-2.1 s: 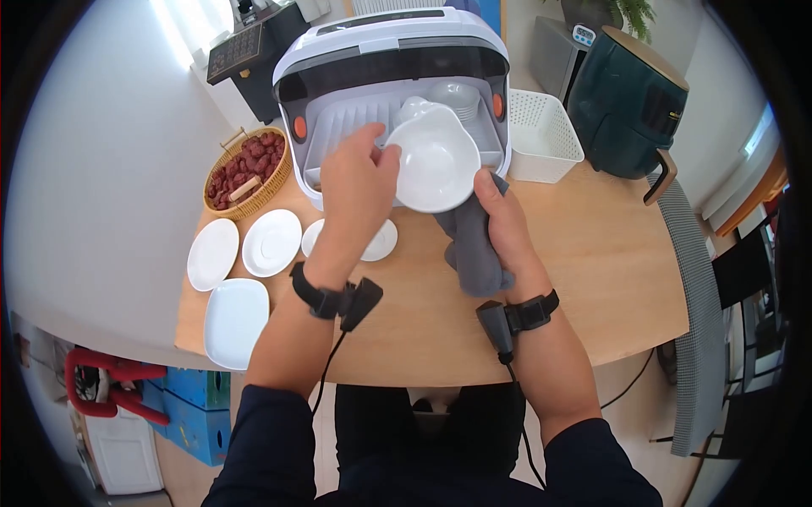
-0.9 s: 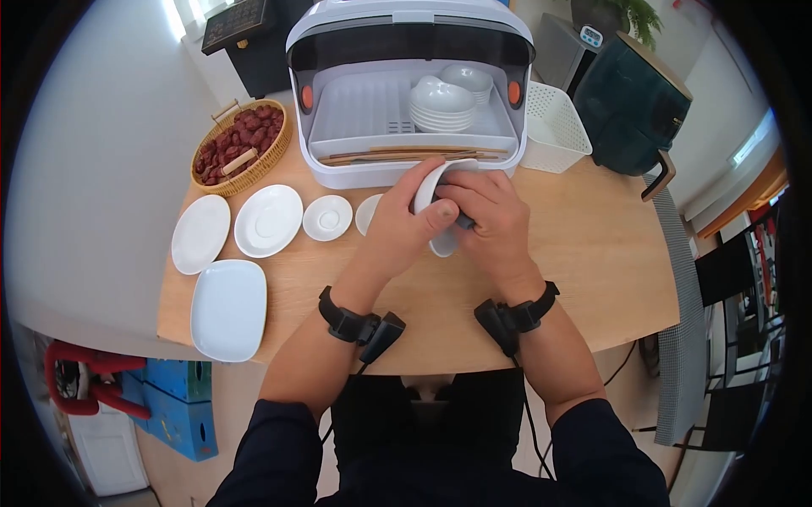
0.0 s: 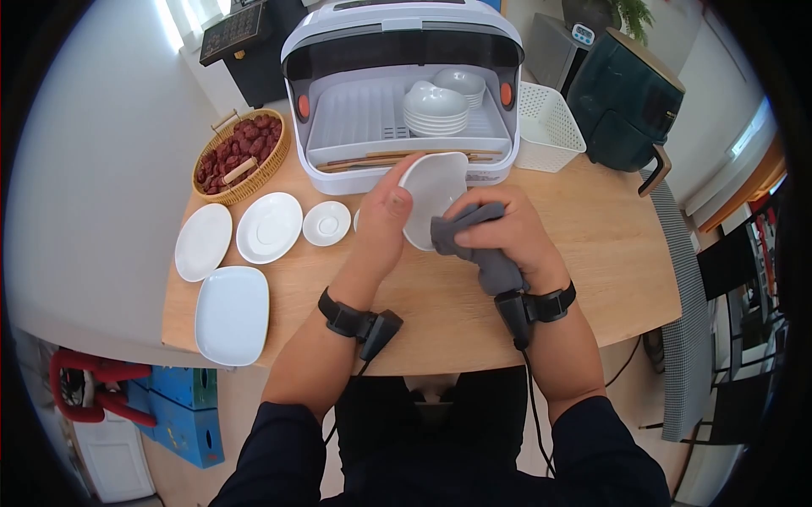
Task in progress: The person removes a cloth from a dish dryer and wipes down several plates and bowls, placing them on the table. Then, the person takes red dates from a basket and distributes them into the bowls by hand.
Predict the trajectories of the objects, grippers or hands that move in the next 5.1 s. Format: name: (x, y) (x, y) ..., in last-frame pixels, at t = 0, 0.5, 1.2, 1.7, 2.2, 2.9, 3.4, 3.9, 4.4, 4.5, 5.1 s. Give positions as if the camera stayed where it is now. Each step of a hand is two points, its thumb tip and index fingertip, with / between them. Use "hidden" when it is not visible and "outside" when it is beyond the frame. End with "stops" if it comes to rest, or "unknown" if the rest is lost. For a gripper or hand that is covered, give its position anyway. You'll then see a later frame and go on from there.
gray cloth: (480, 246) (455, 221) (458, 250) (483, 222) (489, 247) (475, 229) (491, 209) (454, 259) (445, 264) (450, 252) (479, 240)
white bowl with tab handle: (431, 198) (433, 198) (425, 196) (430, 194) (446, 231) (437, 208) (417, 189) (432, 196) (439, 194) (425, 197) (423, 197)
left hand: (400, 191)/(428, 157) (425, 201)/(428, 162) (403, 175)/(412, 150) (401, 170)/(412, 172) (438, 194)/(428, 194) (416, 183)/(414, 189) (374, 158)/(419, 154) (393, 172)/(433, 163) (400, 172)/(435, 168) (391, 166)/(428, 162) (376, 164)/(428, 159)
right hand: (459, 235)/(451, 216) (444, 223)/(439, 204) (447, 254)/(436, 236) (486, 174)/(476, 158) (468, 178)/(438, 186) (465, 178)/(465, 167) (496, 164)/(485, 155) (446, 242)/(431, 228) (440, 243)/(428, 225) (448, 242)/(436, 225) (473, 210)/(463, 194)

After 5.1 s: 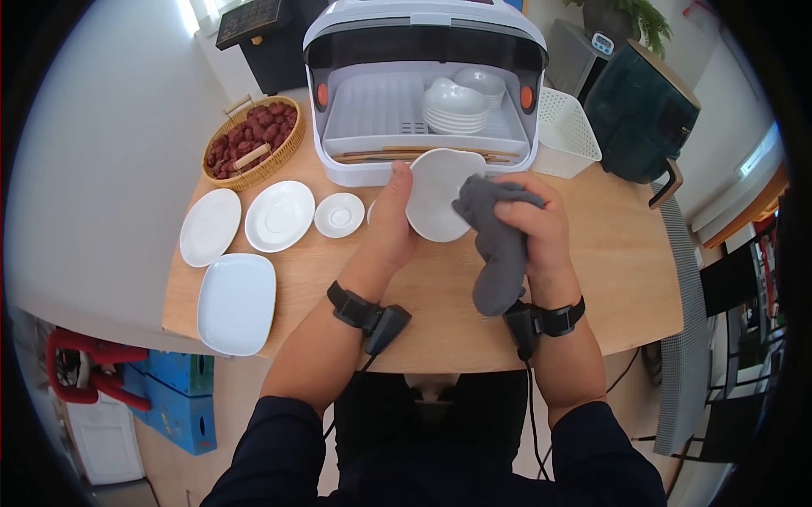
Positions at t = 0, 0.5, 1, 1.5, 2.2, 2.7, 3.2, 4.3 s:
gray cloth: (497, 241) (487, 258) (484, 222) (486, 208) (487, 224) (475, 193) (463, 250) (490, 275)
white bowl with tab handle: (443, 194) (441, 188) (453, 218) (457, 222) (432, 178) (452, 198) (454, 190) (463, 210)
left hand: (398, 157)/(448, 156) (419, 165)/(443, 152) (443, 180)/(464, 171) (464, 196)/(471, 181) (424, 172)/(421, 143) (454, 191)/(448, 159) (454, 191)/(453, 167) (439, 175)/(442, 187)
right hand: (493, 211)/(483, 194) (466, 234)/(457, 218) (477, 197)/(481, 178) (475, 198)/(478, 183) (478, 191)/(488, 175) (474, 209)/(472, 190) (459, 223)/(454, 203) (481, 185)/(460, 192)

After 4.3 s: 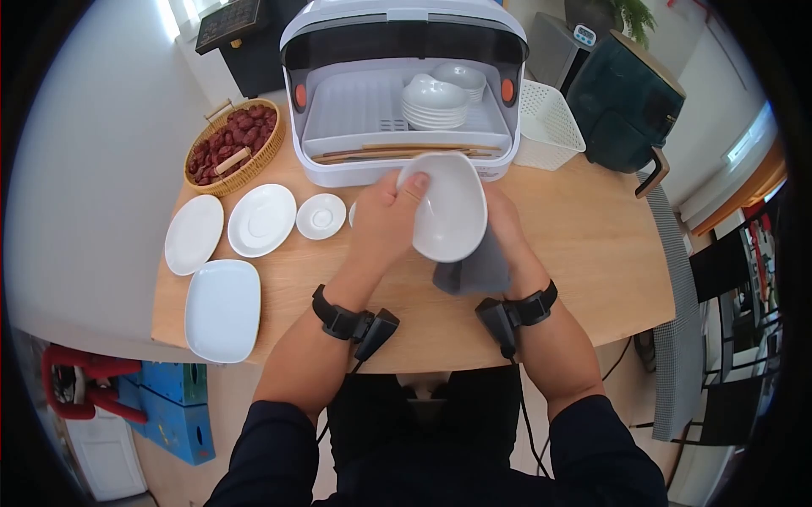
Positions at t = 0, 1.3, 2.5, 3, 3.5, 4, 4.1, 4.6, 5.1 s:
gray cloth: (476, 271) (450, 191) (442, 211) (483, 222) (481, 270) (480, 256) (481, 257) (585, 244) (594, 237)
white bowl with tab handle: (445, 207) (436, 204) (433, 183) (384, 156) (391, 188) (424, 181) (425, 185) (535, 188) (536, 187)
left hand: (419, 172)/(423, 184) (433, 185)/(434, 159) (418, 179)/(422, 150) (340, 145)/(370, 127) (347, 174)/(377, 159) (402, 173)/(416, 148) (401, 178)/(413, 152) (353, 156)/(362, 151) (354, 161)/(362, 157)
right hand: (463, 180)/(441, 188) (461, 205)/(450, 180) (456, 213)/(446, 192) (488, 189)/(477, 166) (450, 200)/(435, 210) (455, 189)/(445, 202) (455, 189)/(447, 201) (560, 191)/(558, 202) (572, 188)/(574, 192)

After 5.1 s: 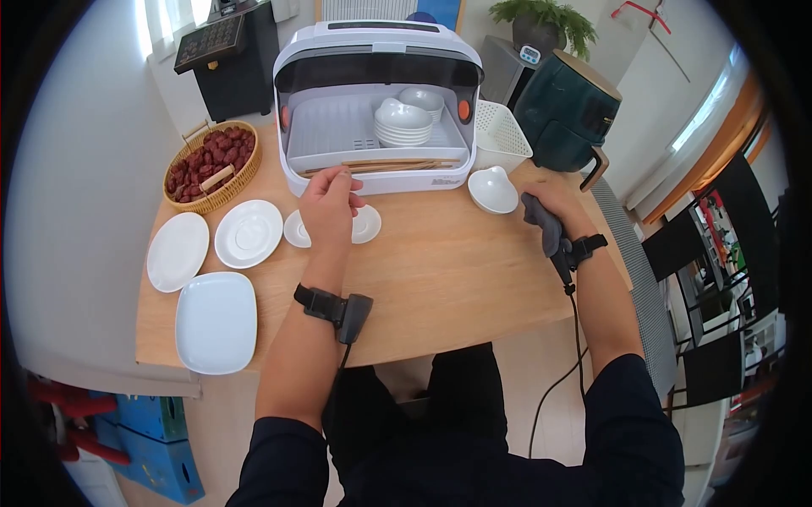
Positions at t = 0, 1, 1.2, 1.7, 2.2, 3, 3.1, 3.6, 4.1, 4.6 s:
gray cloth: (547, 226) (546, 230) (528, 250) (477, 191) (446, 162) (432, 208) (427, 210) (411, 190) (456, 219) (444, 208)
white bowl with tab handle: (492, 190) (491, 189) (489, 186) hidden hidden (501, 175) stops
white bowl with tab handle: (403, 115) (403, 115) (403, 115) (403, 115) (398, 117) (413, 211) (411, 212) (401, 202) (378, 188) (402, 196)
left hand: (343, 172)/(348, 170) (339, 172)/(343, 169) (342, 173)/(346, 170) (346, 174)/(351, 171) (350, 174)/(358, 173) (403, 178)/(422, 175) (404, 182)/(420, 177) (387, 174)/(407, 170) (349, 168)/(378, 157) (363, 172)/(389, 168)
right hand: (524, 187)/(525, 191) (509, 181)/(514, 177) (497, 211)/(505, 208) (443, 150)/(443, 143) (419, 126)/(419, 128) (418, 185)/(440, 177) (410, 193)/(430, 183) (423, 206)/(415, 192) (449, 194)/(438, 183) (439, 172)/(433, 160)

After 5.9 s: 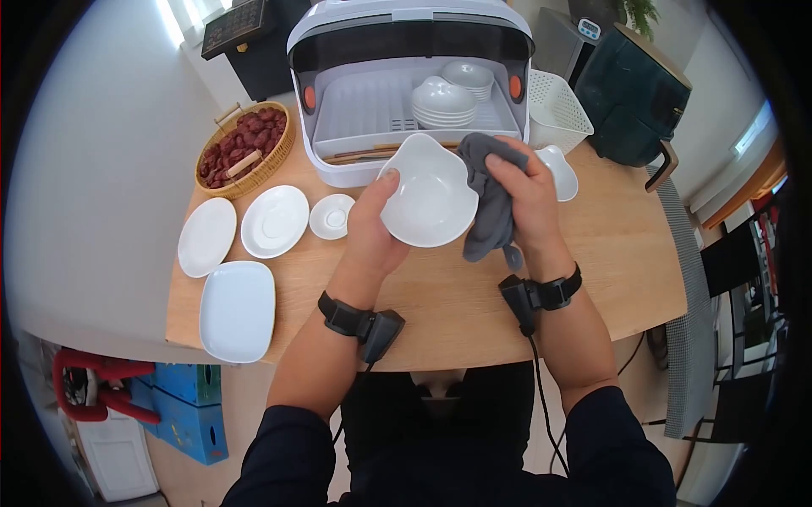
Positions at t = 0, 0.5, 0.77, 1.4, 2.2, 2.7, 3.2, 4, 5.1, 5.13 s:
gray cloth: (490, 196) (478, 224) (470, 218) (430, 242) (452, 245) (472, 232) (452, 252) (478, 265) (460, 229) (459, 226)
white bowl with tab handle: (428, 193) (416, 194) (438, 220) (385, 184) (407, 181) (410, 178) (436, 188) (431, 194) (420, 189) (422, 190)
left hand: (389, 167)/(420, 154) (406, 171)/(414, 174) (440, 196)/(445, 194) (391, 174)/(385, 161) (378, 162)/(375, 187) (368, 158)/(404, 144) (413, 183)/(436, 162) (385, 165)/(432, 155) (360, 164)/(421, 149) (362, 165)/(423, 150)
right hand: (495, 157)/(483, 141) (482, 182)/(462, 160) (465, 198)/(458, 172) (429, 218)/(418, 185) (438, 185)/(433, 181) (447, 187)/(449, 181) (449, 230)/(437, 206) (457, 255)/(443, 240) (452, 220)/(446, 200) (454, 215)/(449, 192)

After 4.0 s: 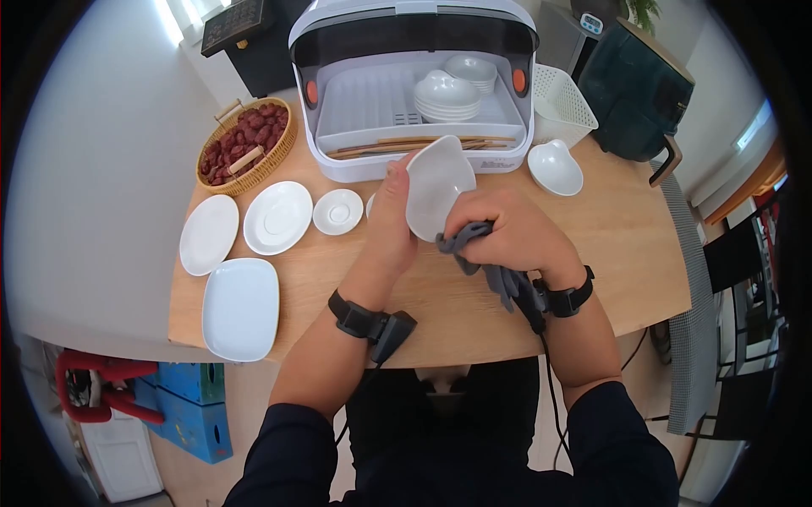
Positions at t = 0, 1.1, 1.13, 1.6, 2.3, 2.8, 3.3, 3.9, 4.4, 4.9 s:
gray cloth: (486, 260) (468, 223) (467, 220) (464, 249) (500, 206) (486, 227) (486, 226) (453, 224) (490, 251) (507, 212)
white bowl with tab handle: (438, 188) (426, 183) (429, 183) (444, 192) (441, 190) (455, 205) (457, 205) (446, 182) (416, 171) (463, 219)
left hand: (391, 158)/(437, 149) (365, 158)/(426, 142) (367, 158)/(428, 143) (434, 183)/(444, 158) (380, 159)/(435, 148) (426, 179)/(453, 161) (431, 180)/(453, 162) (414, 171)/(443, 158) (377, 153)/(405, 139) (462, 203)/(462, 209)
right hand: (464, 250)/(450, 235) (460, 214)/(454, 193) (461, 208)/(456, 186) (463, 203)/(450, 183) (489, 166)/(493, 151) (466, 181)/(487, 168) (467, 180)/(488, 173) (447, 227)/(439, 201) (468, 228)/(454, 207) (504, 158)/(473, 158)

